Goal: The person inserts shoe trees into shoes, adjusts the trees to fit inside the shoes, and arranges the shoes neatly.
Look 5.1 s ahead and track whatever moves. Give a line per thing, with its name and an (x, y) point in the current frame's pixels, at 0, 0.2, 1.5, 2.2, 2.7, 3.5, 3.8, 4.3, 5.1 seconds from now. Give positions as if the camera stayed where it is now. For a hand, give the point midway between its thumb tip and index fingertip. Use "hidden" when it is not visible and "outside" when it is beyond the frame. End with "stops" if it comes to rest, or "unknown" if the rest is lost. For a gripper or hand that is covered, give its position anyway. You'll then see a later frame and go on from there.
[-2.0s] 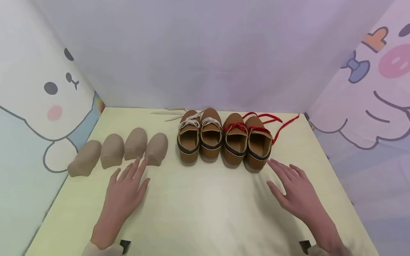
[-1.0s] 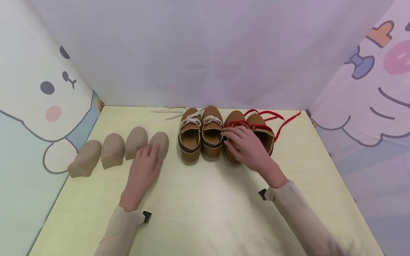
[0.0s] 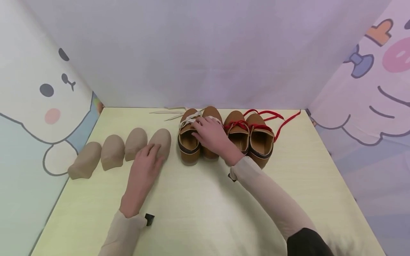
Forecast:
beige shoe tree: (161, 143) (163, 142) (185, 141) (189, 138) (190, 135) (189, 134) (189, 135) (190, 135) (192, 136)
left hand: (159, 154) (161, 154) (183, 143) (189, 137) (191, 129) (186, 127) (188, 128) (190, 131) (190, 133)
right hand: (192, 130) (191, 129) (190, 126) (191, 125) (194, 125) (191, 130) (192, 131) (195, 135) (193, 153)

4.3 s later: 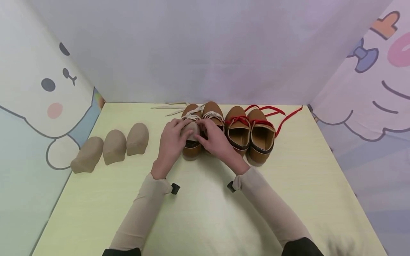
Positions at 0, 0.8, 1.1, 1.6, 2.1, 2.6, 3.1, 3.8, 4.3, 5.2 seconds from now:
left hand: (191, 127) (191, 128) (192, 128) (191, 127) (190, 124) (189, 123) (188, 124) (187, 129) (151, 140) (133, 149)
right hand: (196, 131) (194, 149) (193, 149) (194, 148) (194, 147) (194, 148) (194, 149) (199, 148) (212, 136) (219, 125)

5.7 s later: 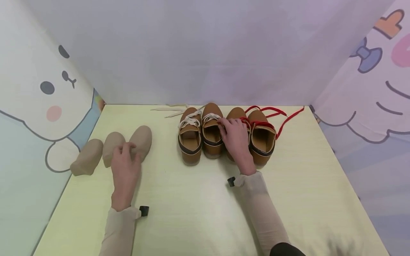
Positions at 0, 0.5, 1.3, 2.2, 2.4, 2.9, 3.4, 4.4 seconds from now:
beige shoe tree: (140, 142) (151, 140) (187, 141) (205, 141) (208, 139) (214, 135) (217, 132) (213, 132)
left hand: (133, 152) (142, 152) (180, 149) (205, 142) (209, 139) (217, 133) (221, 130) (210, 130)

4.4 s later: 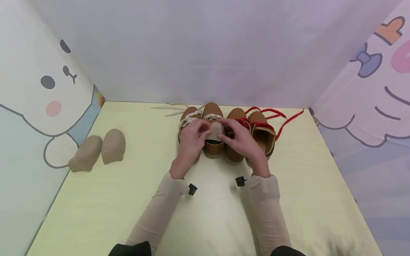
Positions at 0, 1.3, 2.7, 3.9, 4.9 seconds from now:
left hand: (210, 130) (212, 145) stops

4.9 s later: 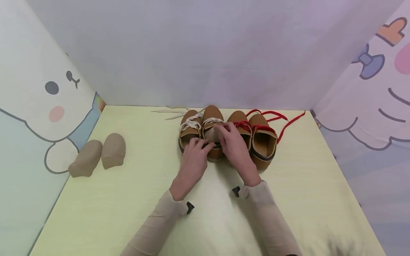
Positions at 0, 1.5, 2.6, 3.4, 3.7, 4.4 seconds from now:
left hand: (209, 149) (209, 128) (209, 129) (209, 127) (209, 129) (201, 133)

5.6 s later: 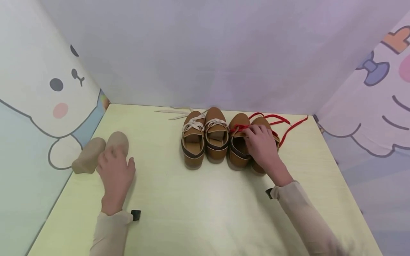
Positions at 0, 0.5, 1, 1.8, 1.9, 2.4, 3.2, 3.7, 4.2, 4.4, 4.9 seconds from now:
beige shoe tree: (117, 145) (117, 145) (118, 146) (124, 148) (126, 147) (132, 146) (151, 141) (170, 140) (188, 142) (195, 144) (210, 148)
left hand: (123, 155) (117, 156) (115, 154) (116, 157) (117, 156) (122, 153) (145, 149) (165, 149) (184, 153) (191, 154) (205, 157)

